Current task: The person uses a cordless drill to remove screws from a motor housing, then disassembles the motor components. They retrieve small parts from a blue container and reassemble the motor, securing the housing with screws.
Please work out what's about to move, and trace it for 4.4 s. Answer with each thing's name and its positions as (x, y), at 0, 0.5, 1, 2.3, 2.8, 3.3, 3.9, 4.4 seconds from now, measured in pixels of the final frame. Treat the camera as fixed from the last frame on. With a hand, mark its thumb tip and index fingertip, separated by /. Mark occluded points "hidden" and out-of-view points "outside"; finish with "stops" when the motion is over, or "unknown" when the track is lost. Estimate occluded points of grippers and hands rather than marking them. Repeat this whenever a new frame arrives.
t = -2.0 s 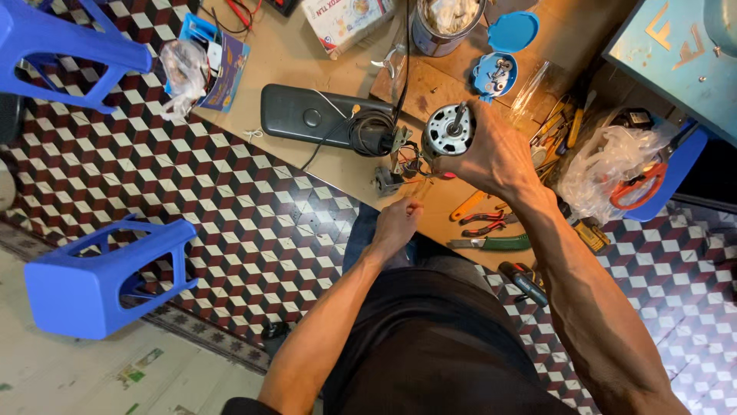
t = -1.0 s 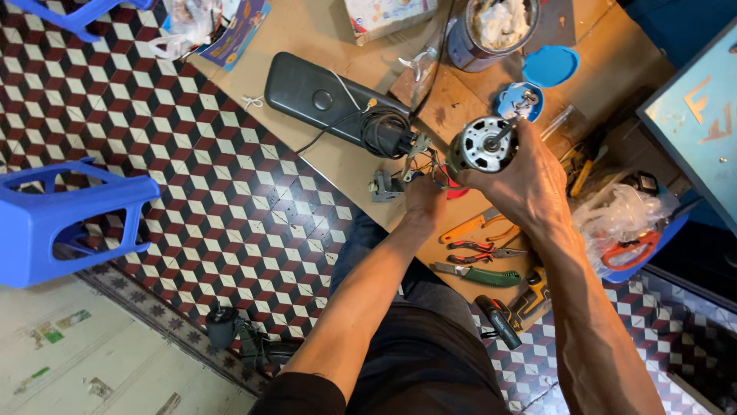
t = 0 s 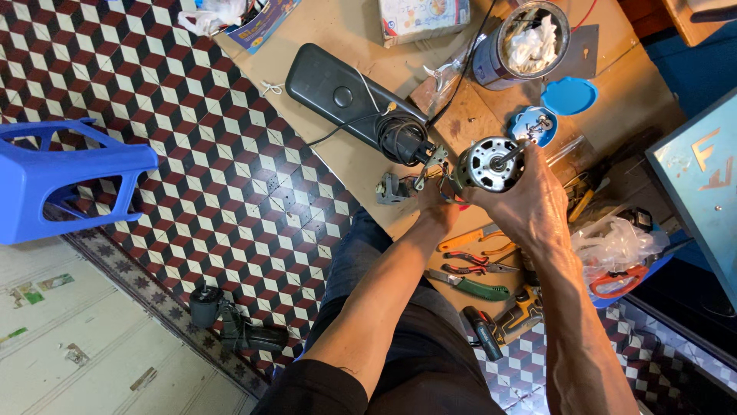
round metal fan motor with shaft: (492, 165) (488, 168) (488, 168) (496, 167) (498, 167) (474, 164) stops
left hand: (466, 181)/(460, 183) (458, 193)/(451, 190) (450, 184)/(437, 192) (451, 198)/(448, 190) (440, 220)/(436, 215) (415, 179)/(416, 169) (410, 189)/(417, 178) (413, 190)/(418, 175)
right hand: (468, 194)/(510, 153) (465, 197)/(510, 149) (465, 196)/(511, 145) (466, 197)/(513, 147) (470, 198)/(513, 151) (448, 196)/(493, 145) (451, 199)/(498, 150) (449, 199)/(493, 153)

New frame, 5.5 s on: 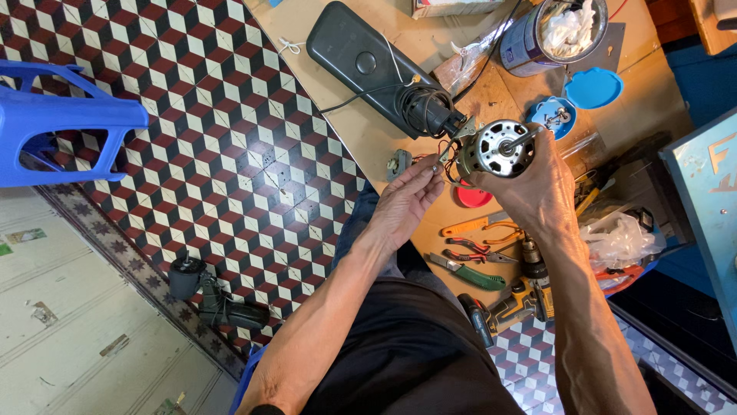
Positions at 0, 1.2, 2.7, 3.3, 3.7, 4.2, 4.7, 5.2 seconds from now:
left hand: (426, 173)/(435, 159) (434, 164)/(440, 150) stops
right hand: (472, 181)/(520, 140) (468, 183)/(519, 133) (468, 181)/(514, 134) (471, 179)/(513, 138) (472, 183)/(518, 128) (474, 185)/(524, 124) (470, 184)/(520, 126) (471, 184)/(526, 124)

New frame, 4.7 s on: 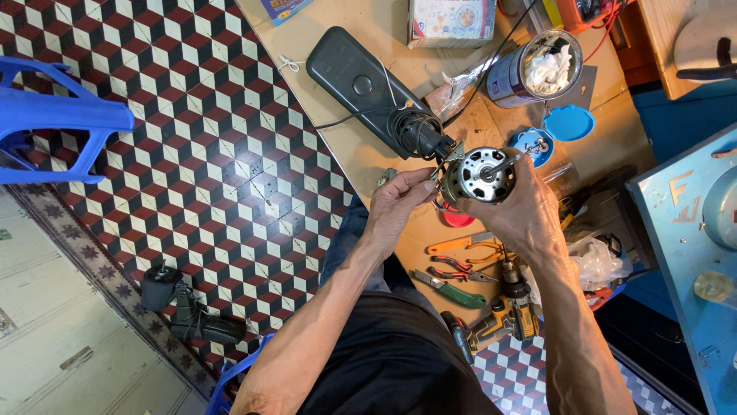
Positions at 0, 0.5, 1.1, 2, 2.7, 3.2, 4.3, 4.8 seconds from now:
right hand: (457, 206)/(504, 155) (458, 206)/(509, 154) (453, 202)/(494, 161) (455, 199)/(496, 163) (461, 198)/(496, 172) (461, 199)/(496, 171) (453, 202)/(490, 166) (454, 197)/(487, 170)

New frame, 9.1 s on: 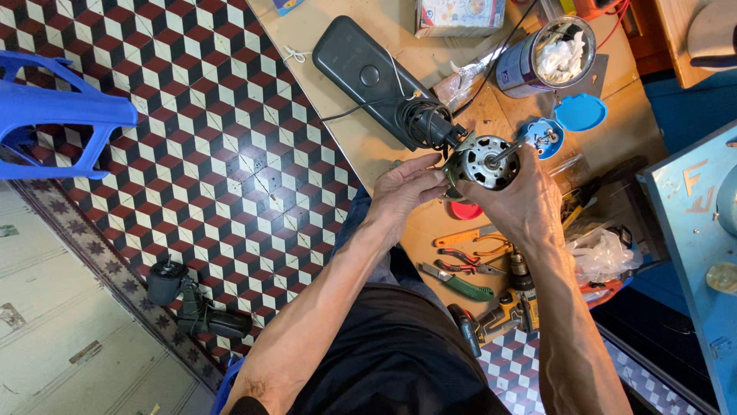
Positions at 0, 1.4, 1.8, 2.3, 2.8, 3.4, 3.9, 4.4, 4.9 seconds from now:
round metal fan motor with shaft: (487, 163) (479, 168) (489, 173) (492, 171) (487, 172) (480, 178) (477, 187) (477, 194) (460, 200)
left hand: (439, 176)/(439, 161) (450, 156)/(448, 168) (469, 132)/(455, 163) (475, 145)/(457, 167) (466, 150)/(455, 163) (458, 164)/(448, 176) (452, 170)/(441, 180) (453, 174)/(441, 182) (439, 180)/(431, 187)
right hand: (463, 189)/(505, 160) (460, 193)/(511, 158) (471, 200)/(517, 173) (470, 198)/(521, 166) (467, 197)/(512, 172) (460, 202)/(509, 164) (459, 208)/(506, 174) (480, 210)/(522, 188) (465, 235)/(474, 231)

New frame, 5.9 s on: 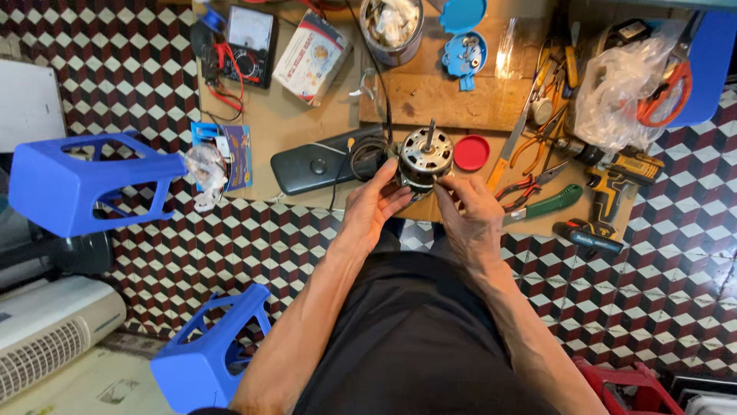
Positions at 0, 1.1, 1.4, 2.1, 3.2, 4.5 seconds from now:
left hand: (389, 169)/(396, 174) (407, 169)/(413, 175) (406, 170)/(413, 174) (403, 173)/(409, 177) stops
right hand: (437, 191)/(441, 180) (414, 191)/(418, 184) (415, 191)/(421, 188) stops

